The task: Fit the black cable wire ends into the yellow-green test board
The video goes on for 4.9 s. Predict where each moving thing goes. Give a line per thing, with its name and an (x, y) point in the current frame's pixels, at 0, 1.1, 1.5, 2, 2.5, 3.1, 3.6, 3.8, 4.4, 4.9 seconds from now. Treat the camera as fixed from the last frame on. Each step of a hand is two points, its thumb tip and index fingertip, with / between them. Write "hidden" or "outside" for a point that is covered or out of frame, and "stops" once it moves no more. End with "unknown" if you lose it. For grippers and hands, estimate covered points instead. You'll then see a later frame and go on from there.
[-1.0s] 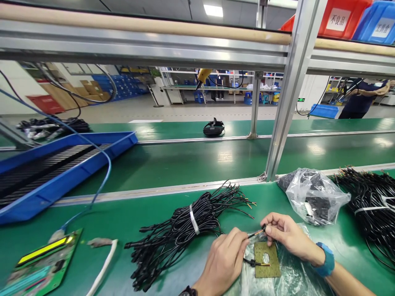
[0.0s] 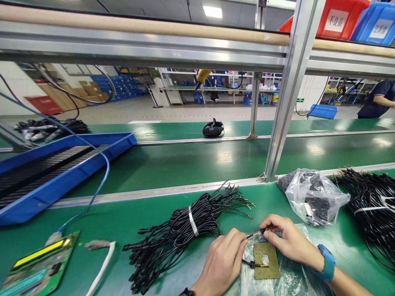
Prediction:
black cable with stripped end: (250, 236) (249, 234) (248, 234) (249, 235) (251, 241) (250, 248) (249, 249) (249, 244) (249, 249) (250, 248)
small black cable grommet: (263, 230) (261, 232) (261, 232) (261, 230) (256, 240) (252, 248) (251, 250) (252, 244) (250, 249) (252, 248)
left hand: (242, 240)/(247, 244) (239, 239)/(246, 243) (239, 239)/(245, 242) (240, 240)/(245, 245) (243, 244)/(248, 251) (244, 246)/(246, 258) (244, 247)/(245, 261) (245, 245)/(249, 252) (243, 244)/(245, 259) (244, 244)/(247, 257)
right hand: (263, 233)/(261, 233) (261, 233)/(261, 232) (261, 235)/(260, 233) (262, 232)/(261, 230) (257, 244)/(257, 244) (255, 252)/(254, 255) (256, 255)/(254, 258) (257, 250)/(255, 252) (253, 255)/(254, 259) (256, 252)/(255, 254)

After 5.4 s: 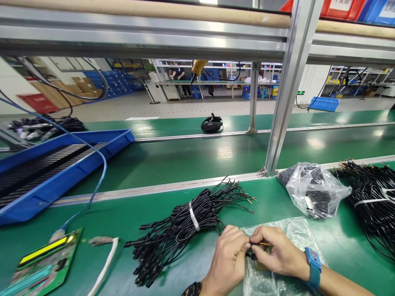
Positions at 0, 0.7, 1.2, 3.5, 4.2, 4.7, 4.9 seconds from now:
black cable with stripped end: (250, 243) (248, 243) (249, 240) (248, 241) (254, 248) (253, 243) (258, 246)
small black cable grommet: (251, 243) (250, 243) (252, 240) (249, 240) (255, 248) (256, 254) (256, 257)
left hand: (246, 239)/(245, 257) (244, 239)/(246, 254) (242, 239)/(248, 248) (242, 245)/(250, 245) (248, 248)/(250, 260) (248, 249)/(254, 251) (249, 244)/(258, 250)
right hand: (255, 248)/(255, 251) (254, 248)/(253, 249) (280, 216)/(277, 218) unknown

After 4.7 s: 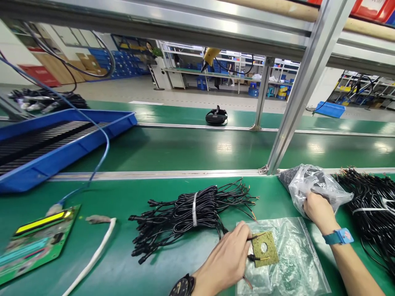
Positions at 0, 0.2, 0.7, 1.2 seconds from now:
black cable with stripped end: (250, 238) (254, 241) (247, 257) (247, 257)
small black cable grommet: (251, 249) (251, 252) (252, 259) (252, 259)
small black cable grommet: hidden hidden (298, 192) (263, 235)
right hand: (309, 199)/(308, 200) (309, 199)/(307, 202) (295, 194)/(297, 193) (263, 237)/(261, 240)

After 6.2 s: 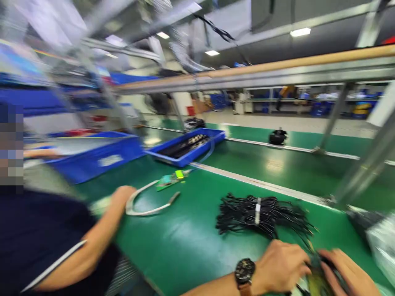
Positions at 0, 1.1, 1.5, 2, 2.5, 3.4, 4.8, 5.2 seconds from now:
small black cable grommet: (321, 258) (318, 264) (322, 266) (322, 266) (320, 267) (319, 264) (318, 265) (322, 275)
left hand: (311, 278)/(307, 270) (308, 270)/(314, 276) (307, 265)/(310, 275) (307, 265)/(310, 275) (307, 266)/(309, 277) (307, 265)/(309, 276) (301, 268)/(306, 265) (311, 275)/(307, 274)
right hand: (319, 260)/(312, 252) (323, 272)/(315, 270) (324, 265)/(317, 266) (324, 266)/(318, 267) (321, 270)/(318, 271) (321, 264)/(317, 267) (317, 265)/(313, 268) (317, 282)/(315, 277)

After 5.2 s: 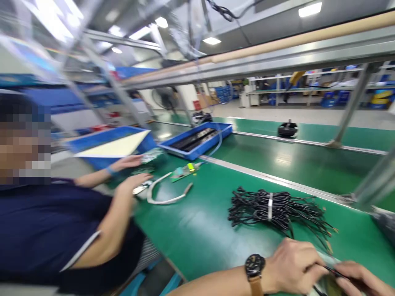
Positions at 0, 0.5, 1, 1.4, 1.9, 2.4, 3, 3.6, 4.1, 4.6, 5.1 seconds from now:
black cable with stripped end: (325, 267) (288, 235) (322, 261) (327, 262) (328, 262) (328, 259) (330, 262) (330, 260) (328, 262) (327, 258) (325, 259)
small black cable grommet: (336, 273) (332, 269) (327, 265) (324, 265) (326, 264) (324, 261) (326, 265) (327, 262) (324, 264) (324, 262) (320, 262)
left hand: (326, 273)/(321, 272) (320, 273)/(314, 275) (320, 266)/(323, 265) (312, 256)/(313, 269) (312, 257)/(311, 270) (313, 256)/(314, 266) (312, 255)/(309, 267) (313, 255)/(311, 267) (310, 252)/(310, 266) stops

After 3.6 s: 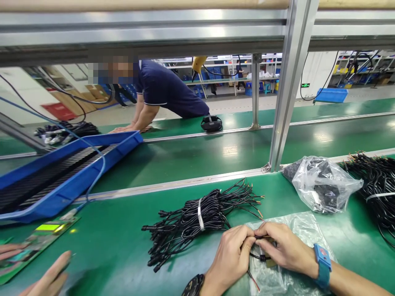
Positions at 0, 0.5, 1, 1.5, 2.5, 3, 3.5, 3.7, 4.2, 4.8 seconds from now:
black cable with stripped end: (254, 237) (253, 240) (253, 237) (252, 238) (256, 254) (259, 264) stops
black cable with stripped end: hidden hidden hidden hidden hidden (254, 217) (252, 227) (252, 229) (258, 236) (261, 240)
small black cable grommet: (257, 237) (256, 240) (256, 238) (254, 239) (260, 254) (265, 264) stops
right hand: (257, 241)/(255, 243) (259, 242)/(258, 247) (258, 243)/(258, 247) (256, 242)/(258, 249) (271, 223)/(275, 220) (311, 191)/(311, 196) (313, 190)/(312, 194) (312, 190)/(310, 191) (312, 192)/(311, 192) (303, 192)/(297, 191)

